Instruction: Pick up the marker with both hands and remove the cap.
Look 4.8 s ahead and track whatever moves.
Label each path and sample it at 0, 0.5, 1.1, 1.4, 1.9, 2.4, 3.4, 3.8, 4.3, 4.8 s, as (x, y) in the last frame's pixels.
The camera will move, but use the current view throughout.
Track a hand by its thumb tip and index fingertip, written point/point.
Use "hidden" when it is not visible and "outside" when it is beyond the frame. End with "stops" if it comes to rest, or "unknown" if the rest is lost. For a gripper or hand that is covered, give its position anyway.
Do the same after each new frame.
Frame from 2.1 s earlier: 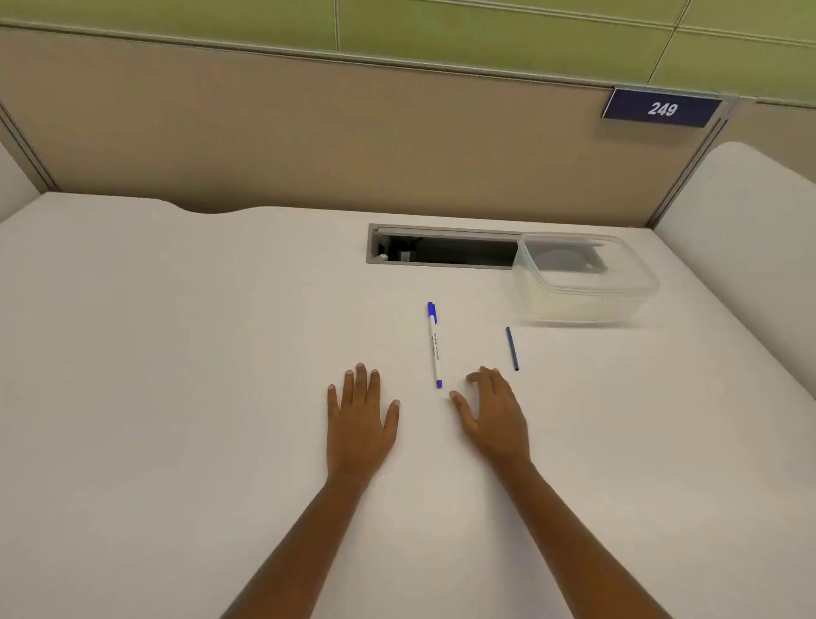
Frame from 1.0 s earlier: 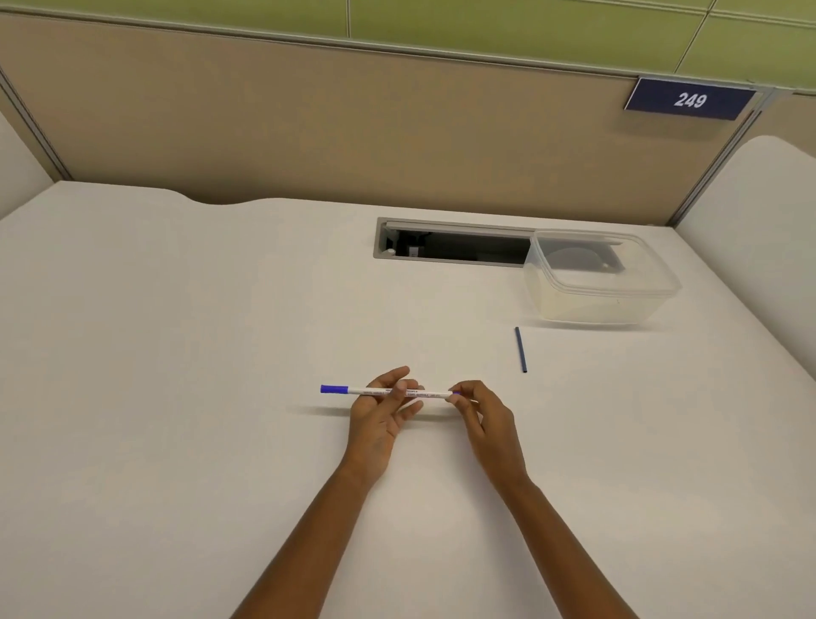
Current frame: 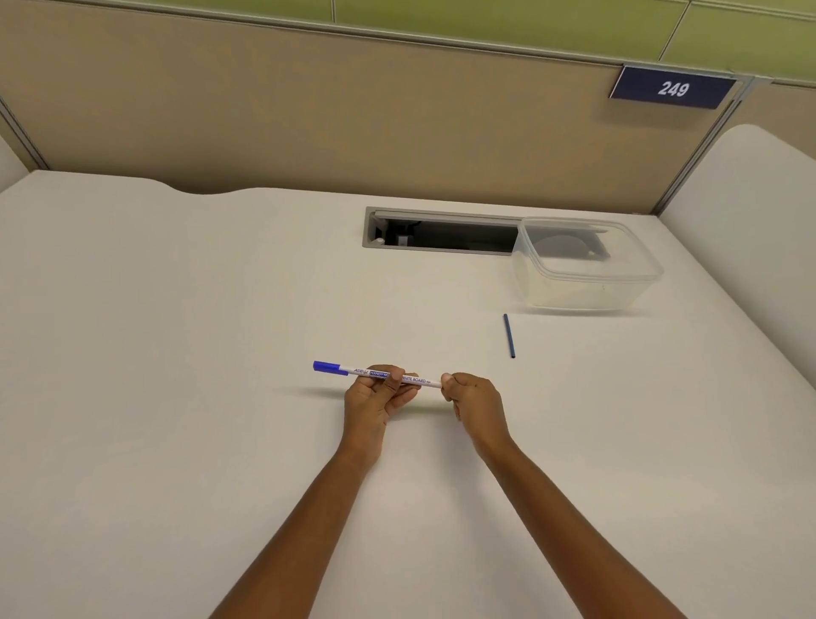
white marker with blue cap: (379, 375) (375, 370) (371, 340) (372, 324) (370, 318) (375, 312) (370, 310) (367, 312) (378, 312) (370, 313)
left hand: (398, 372)/(400, 372) (395, 364)/(398, 368) (392, 333)/(397, 334) (397, 319)/(401, 323) (390, 312)/(397, 313) (399, 306)/(405, 307) (398, 305)/(403, 306) (393, 305)/(397, 304) (406, 308)/(412, 308) (398, 309)/(402, 308)
right hand: (444, 376)/(451, 402) (443, 376)/(437, 396) (451, 347)/(448, 366) (446, 332)/(461, 357) (445, 330)/(452, 336) (458, 309)/(456, 349) (454, 310)/(475, 346) (457, 323)/(455, 324) (463, 315)/(485, 352) (455, 333)/(458, 325)

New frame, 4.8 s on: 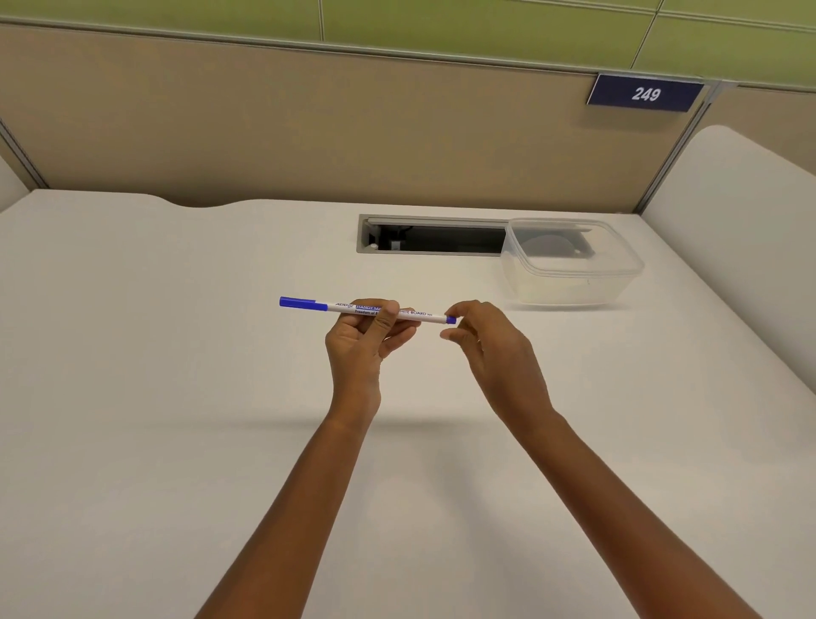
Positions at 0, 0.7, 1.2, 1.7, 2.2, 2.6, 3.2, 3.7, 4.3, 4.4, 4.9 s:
right hand: (447, 325)/(449, 318) (461, 309)/(473, 339) (448, 328)/(451, 326) (464, 303)/(476, 346) (446, 328)/(447, 328) (461, 312)/(461, 347) (449, 326)/(445, 321) (459, 323)/(454, 311) (454, 320)/(448, 322) (450, 325)/(445, 334) (455, 329)/(447, 322)

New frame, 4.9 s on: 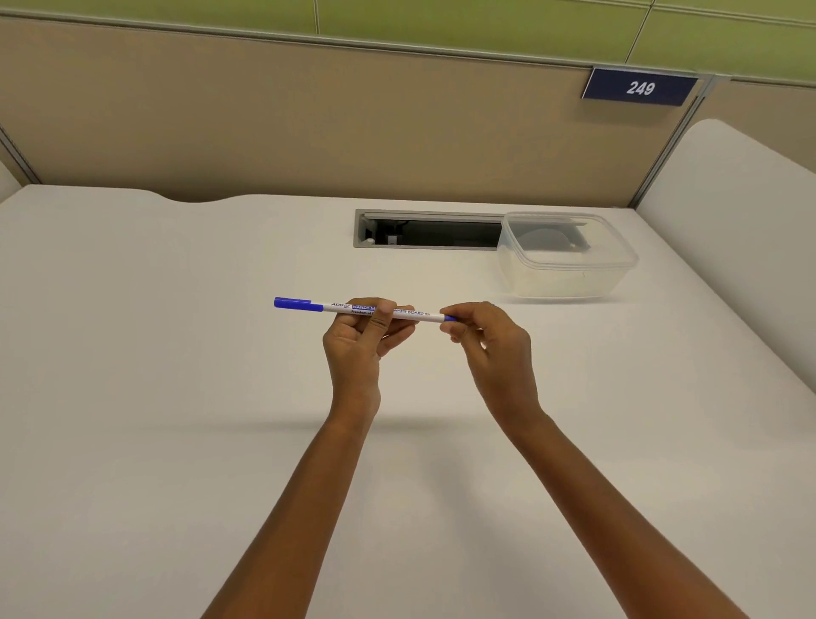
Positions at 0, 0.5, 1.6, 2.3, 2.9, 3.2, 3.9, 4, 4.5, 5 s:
right hand: (452, 320)/(444, 313) (458, 312)/(450, 339) (456, 312)/(447, 338) (449, 322)/(452, 324) (446, 309)/(442, 330) (459, 316)/(452, 323) (458, 311)/(452, 337) (458, 303)/(455, 339) (450, 314)/(447, 330) (443, 318)/(445, 326)

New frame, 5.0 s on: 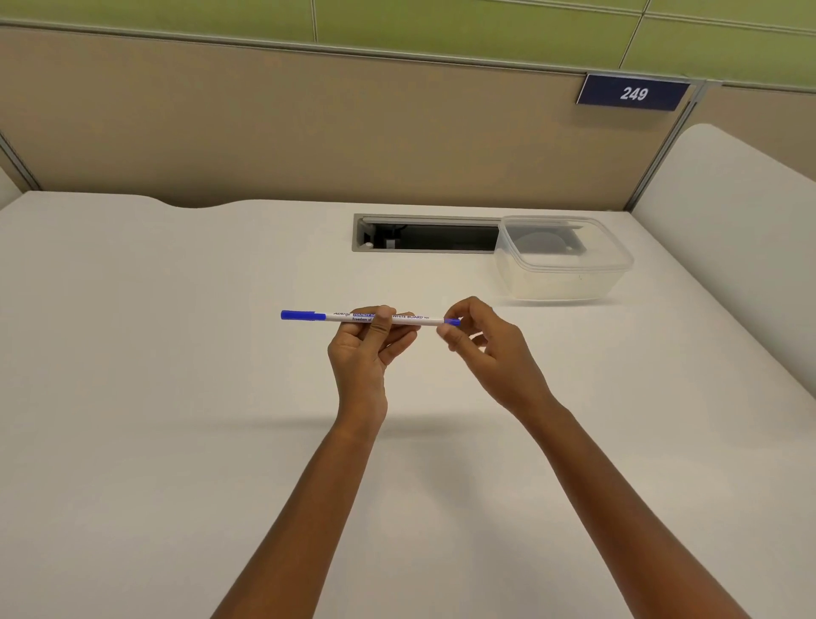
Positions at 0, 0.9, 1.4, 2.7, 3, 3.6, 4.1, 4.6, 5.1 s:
right hand: (441, 320)/(443, 328) (451, 321)/(444, 324) (455, 303)/(451, 334) (461, 298)/(456, 344) (445, 321)/(445, 322) (462, 301)/(454, 343) (454, 326)/(448, 328) (448, 313)/(443, 354) (456, 317)/(456, 343)

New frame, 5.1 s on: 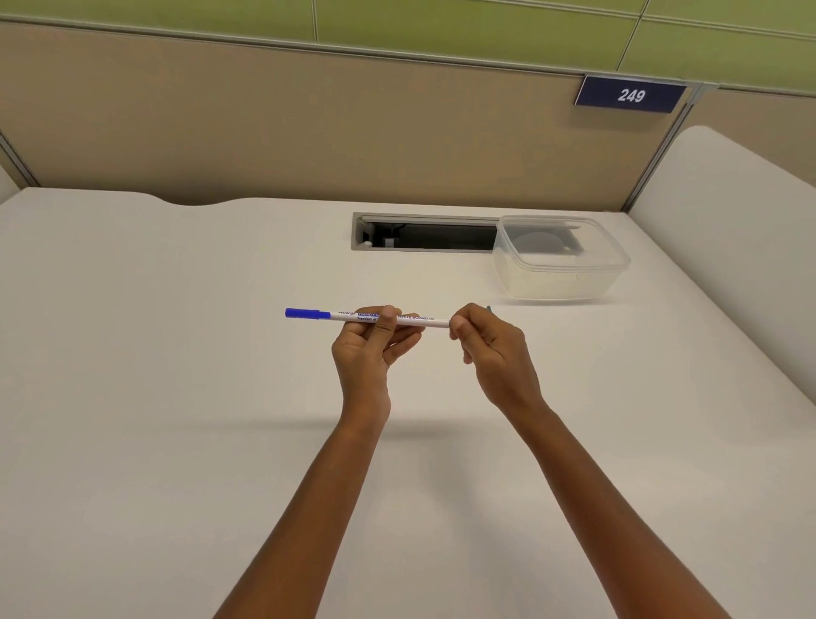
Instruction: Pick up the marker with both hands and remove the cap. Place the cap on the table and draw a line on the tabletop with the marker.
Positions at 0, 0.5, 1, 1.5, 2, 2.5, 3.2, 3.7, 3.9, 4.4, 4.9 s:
white marker with blue cap: (369, 318) (365, 321) (368, 314) (354, 323) (349, 328) (342, 339) (343, 344) (350, 346) (362, 351) (389, 356) (425, 340)
small blue end plug: (449, 325) (452, 326) (457, 321) (449, 327) (443, 328) (465, 343) (472, 350) (470, 352) (469, 351) stops
left hand: (391, 308)/(399, 310) (387, 309)/(395, 310) (389, 305)/(399, 307) (377, 312)/(386, 315) (371, 318)/(379, 320) (362, 328)/(368, 329) (363, 334)/(369, 335) (368, 336)/(373, 338) (379, 342)/(386, 344) (412, 352)/(411, 359) (396, 352)/(383, 346)
right hand: (455, 314)/(455, 340) (443, 327)/(442, 335) (468, 304)/(470, 345) (465, 310)/(454, 327) (461, 326)/(459, 324) (479, 350)/(479, 349) (486, 358)/(487, 361) (474, 357)/(475, 354) (447, 348)/(443, 356) (415, 366)/(416, 377) (416, 377)/(417, 368)

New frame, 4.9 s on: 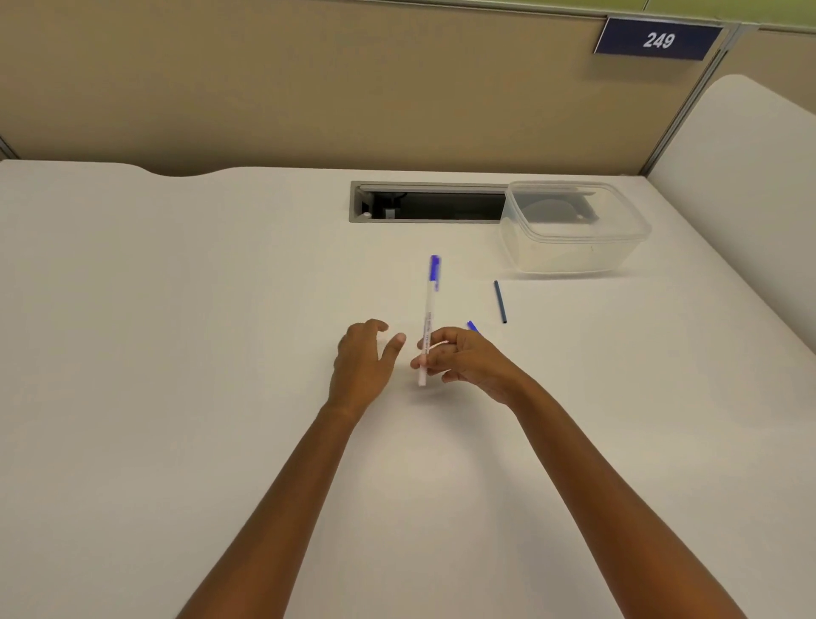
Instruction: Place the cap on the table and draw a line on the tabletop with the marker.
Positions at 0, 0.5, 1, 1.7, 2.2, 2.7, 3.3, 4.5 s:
white marker with blue cap: (428, 320) (454, 309) (439, 294) (425, 305) (434, 296) (429, 302) (447, 253) (429, 331)
thin dark blue ink refill: hidden hidden hidden hidden hidden (408, 342) (399, 330) (382, 329)
left hand: (398, 332)/(384, 325) (380, 341)/(363, 308) (378, 338)/(353, 307) stops
right hand: (419, 359)/(419, 350) (434, 317)/(429, 324) (421, 302)/(421, 296) (412, 333)/(413, 331) (423, 293)/(421, 296) (420, 302)/(420, 300) (435, 252)/(432, 250) (422, 320)/(431, 320)

